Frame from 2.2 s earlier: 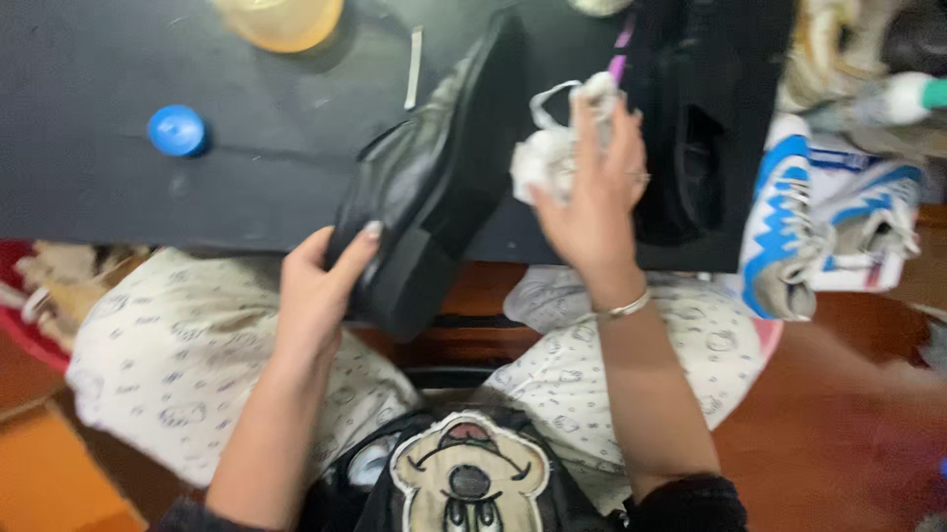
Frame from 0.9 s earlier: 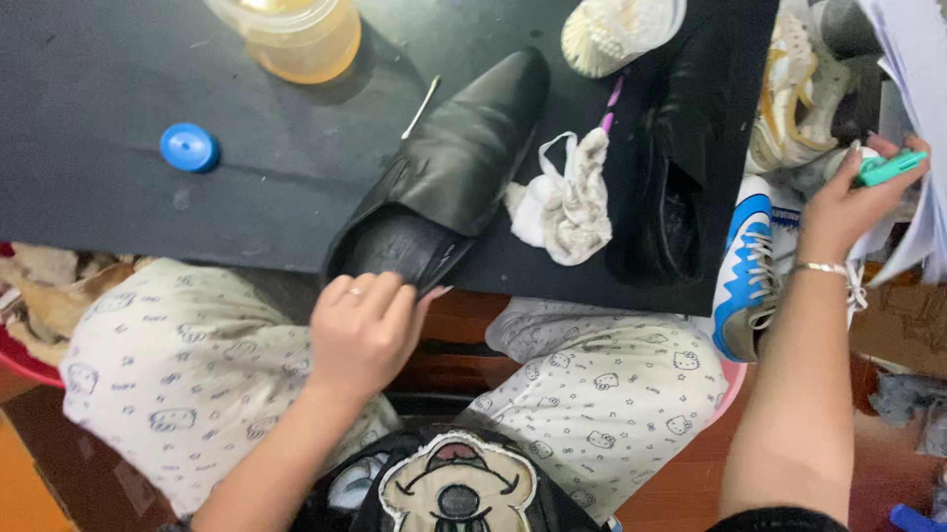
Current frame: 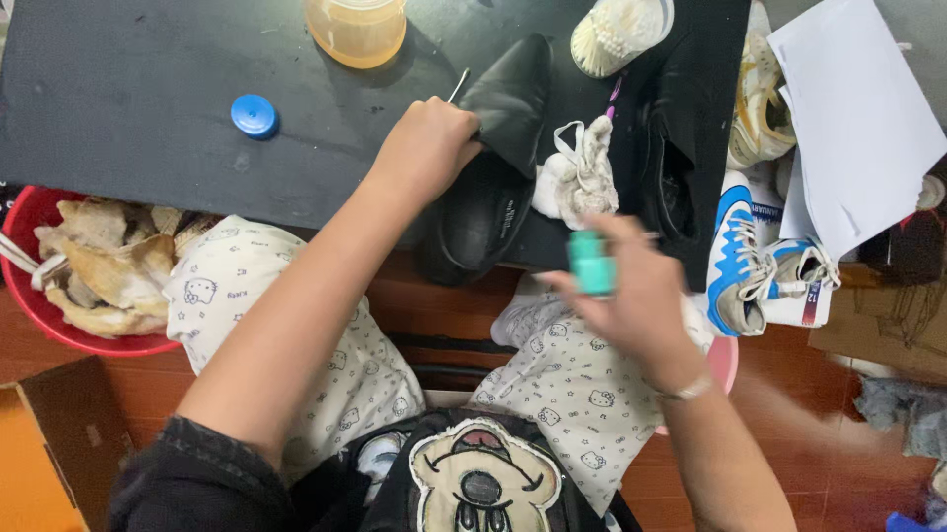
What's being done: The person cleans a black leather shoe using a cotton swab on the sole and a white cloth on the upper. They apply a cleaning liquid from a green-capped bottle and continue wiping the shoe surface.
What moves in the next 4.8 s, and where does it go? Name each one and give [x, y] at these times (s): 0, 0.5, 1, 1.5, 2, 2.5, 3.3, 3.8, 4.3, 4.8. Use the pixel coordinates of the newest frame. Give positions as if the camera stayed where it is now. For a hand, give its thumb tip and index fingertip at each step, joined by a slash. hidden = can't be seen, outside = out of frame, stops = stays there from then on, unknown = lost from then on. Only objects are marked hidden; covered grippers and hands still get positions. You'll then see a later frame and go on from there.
black leather shoe: [491, 155] [493, 148] [496, 148] [498, 150] [497, 142] [494, 147] [451, 138] [461, 136] [451, 135] [445, 131]
white cloth: [579, 177] [579, 177] [579, 177] [579, 177] [579, 177] [579, 177] [579, 177] [555, 165] [537, 228] [477, 217]
green-capped spray bottle: [599, 266] [585, 265] [595, 261] [599, 259] [625, 213] [826, 152] [748, 161] stops
left hand: [475, 148]/[461, 141] [484, 170]/[470, 140] [484, 165]/[474, 131] [484, 167]/[471, 135] [476, 167]/[473, 138] [474, 177]/[455, 132] [427, 163]/[404, 125] [443, 177]/[416, 138] [453, 189]/[442, 154] [454, 189]/[441, 150]
right hand: [543, 281]/[586, 218] [493, 268]/[528, 233] [492, 270]/[531, 233] [491, 275]/[529, 228] [585, 193]/[604, 180] outside/[930, 98] [812, 165]/[912, 183] [564, 169]/[578, 146] [585, 196]/[587, 171] [482, 248]/[466, 211]

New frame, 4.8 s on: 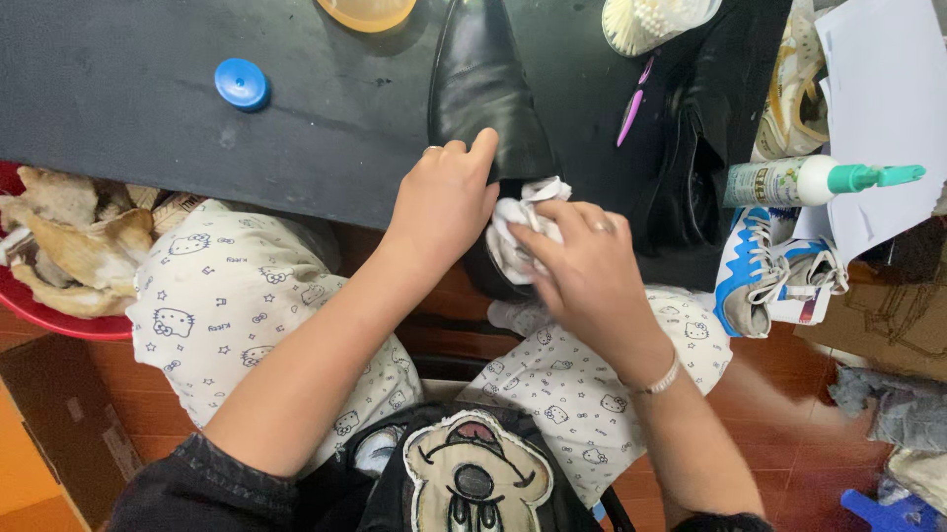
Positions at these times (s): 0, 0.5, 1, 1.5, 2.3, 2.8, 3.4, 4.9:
black leather shoe: [488, 126] [493, 126] [497, 140] [522, 177] [512, 148] [510, 127] [518, 129] [520, 141]
white cloth: [522, 233] [512, 249] [655, 182] [616, 186] [594, 66] [564, 255] [609, 166] [605, 186]
left hand: [491, 191]/[482, 148] [487, 186]/[476, 156] [477, 188]/[465, 124] [474, 165]/[505, 140] [474, 158]/[467, 82] [452, 137]/[438, 54] [492, 149]/[489, 88] [475, 144]/[469, 80]
right hand: [527, 270]/[514, 229] [512, 272]/[492, 250] [715, 180]/[718, 135] [614, 189]/[642, 149] [607, 116]/[596, 62] [649, 232]/[603, 215] [618, 135]/[627, 110] [647, 29]/outside

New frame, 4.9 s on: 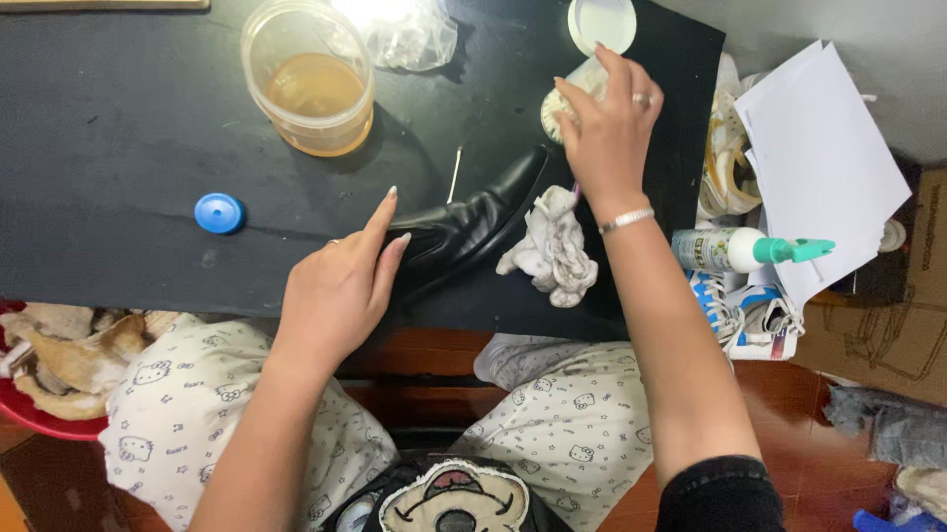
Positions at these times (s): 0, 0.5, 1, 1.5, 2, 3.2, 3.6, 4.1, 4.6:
black leather shoe: [444, 236] [434, 233] [452, 250] [457, 240] [450, 247] [444, 248] [405, 215] [421, 222] [398, 221]
white cotton swab: hidden hidden [560, 225] [515, 235] [513, 214] [525, 279] [531, 295] [519, 296] [517, 266]
left hand: [403, 244]/[391, 191] [398, 246]/[375, 183] [456, 285]/[464, 223] [455, 300]/[441, 239] [455, 319]/[441, 267] [421, 303]/[418, 240] [384, 274]/[448, 227] [458, 302]/[461, 217] [449, 254]/[448, 179]
right hand: [560, 117]/[562, 90] [578, 71]/[586, 72] [584, 232]/[587, 217] [521, 266]/[522, 235] [524, 254]/[519, 213] [546, 285]/[527, 282] [547, 287]/[533, 303] [541, 294]/[522, 299] [529, 276]/[510, 264]

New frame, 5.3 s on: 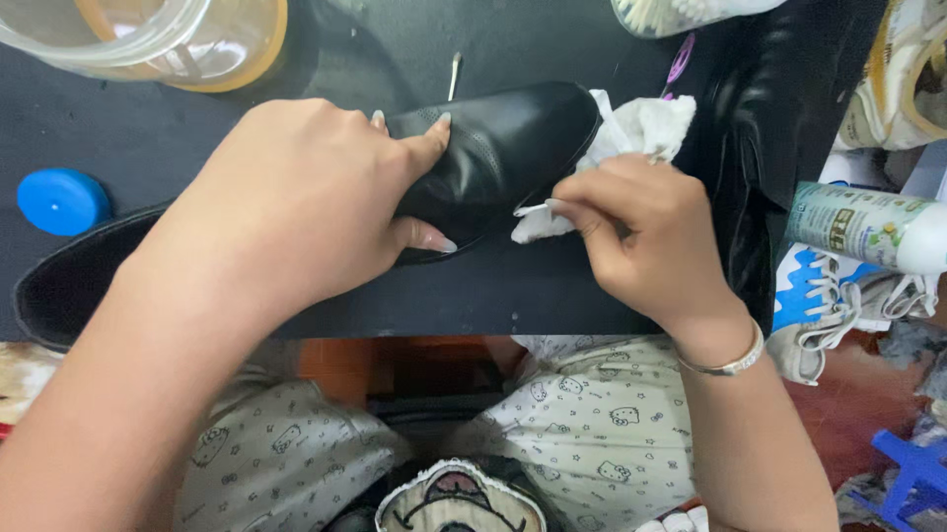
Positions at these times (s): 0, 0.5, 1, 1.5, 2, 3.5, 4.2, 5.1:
black leather shoe: [400, 185] [410, 193] [421, 190] [420, 192] [407, 197] [482, 241] stops
white cotton swab: [545, 208] [560, 192] [585, 176] [541, 209] [566, 284] [547, 281] [548, 286] [527, 328]
left hand: [430, 251]/[425, 127] [440, 240]/[436, 131] [441, 242]/[443, 134] [442, 236]/[442, 132] [448, 230]/[426, 124] [505, 247]/[453, 176] [500, 253]/[449, 175] [496, 251]/[449, 174]
right hand: [562, 205]/[564, 200] [591, 193]/[585, 197] [622, 187]/[605, 185] [586, 213]/[564, 213] [587, 288]/[569, 304] [539, 269]/[554, 272] [534, 283]/[550, 294] [513, 320]/[525, 326]

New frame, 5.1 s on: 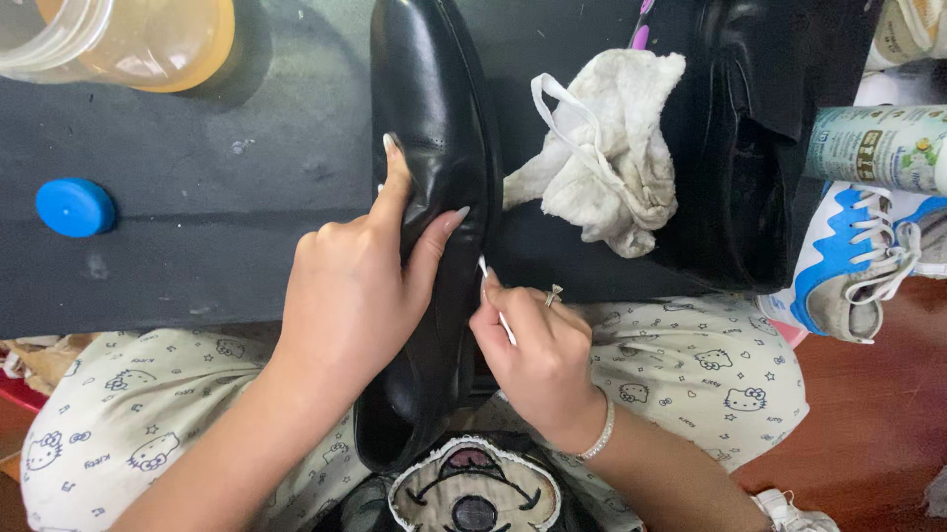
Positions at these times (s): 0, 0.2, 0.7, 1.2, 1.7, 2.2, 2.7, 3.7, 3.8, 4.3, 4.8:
black leather shoe: [429, 214] [430, 212] [426, 216] [426, 227] [427, 226] [420, 224] [407, 233] [410, 300] [412, 313] [394, 321] [406, 298]
white cotton swab: [497, 300] [500, 290] [501, 286] [502, 206] [493, 140] [454, 40] [584, 220] [575, 250] [572, 250] [622, 241] [597, 236]
left hand: [451, 221]/[393, 144] [452, 223]/[393, 143] [454, 227]/[385, 145] [453, 232]/[385, 150] [452, 231]/[386, 148] [444, 227]/[381, 148] [434, 243]/[371, 157] [415, 343]/[409, 211] [430, 348]/[417, 198] [513, 313]/[415, 183] [483, 234]/[411, 121]
right hand: [485, 294]/[493, 298] [487, 280]/[496, 285] [491, 280]/[497, 286] [506, 235]/[511, 235] [497, 175]/[498, 156] [477, 79]/[484, 77] [596, 222]/[575, 225] [591, 240]/[571, 258] [582, 238]/[566, 251] [645, 233]/[609, 255] [581, 230]/[596, 229]

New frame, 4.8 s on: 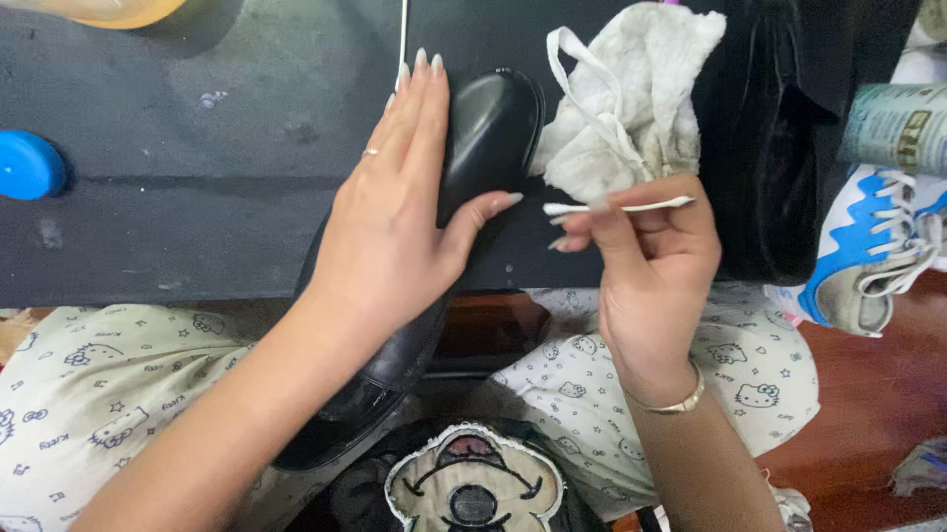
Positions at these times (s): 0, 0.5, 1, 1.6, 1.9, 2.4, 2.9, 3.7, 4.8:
black leather shoe: [414, 266] [409, 266] [405, 265] [393, 268] [397, 268] [405, 268] stops
white cotton swab: [618, 207] [567, 233] [516, 230] [489, 237] [530, 165] [529, 186] [574, 162] [575, 163] [594, 123]
left hand: [498, 201]/[429, 68] [494, 186]/[425, 50] [495, 180]/[426, 55] [485, 182]/[425, 58] [483, 184]/[431, 62] [487, 184]/[441, 62] [493, 183]/[448, 59] [494, 186]/[448, 58] [492, 190]/[454, 64]
right hand: [602, 200]/[618, 199] [546, 225]/[557, 218] [521, 232]/[524, 224] [502, 249]/[499, 235] [542, 167]/[540, 159] [536, 190]/[534, 180] [558, 150]/[563, 144] [559, 149]/[559, 149] [569, 106]/[568, 105]

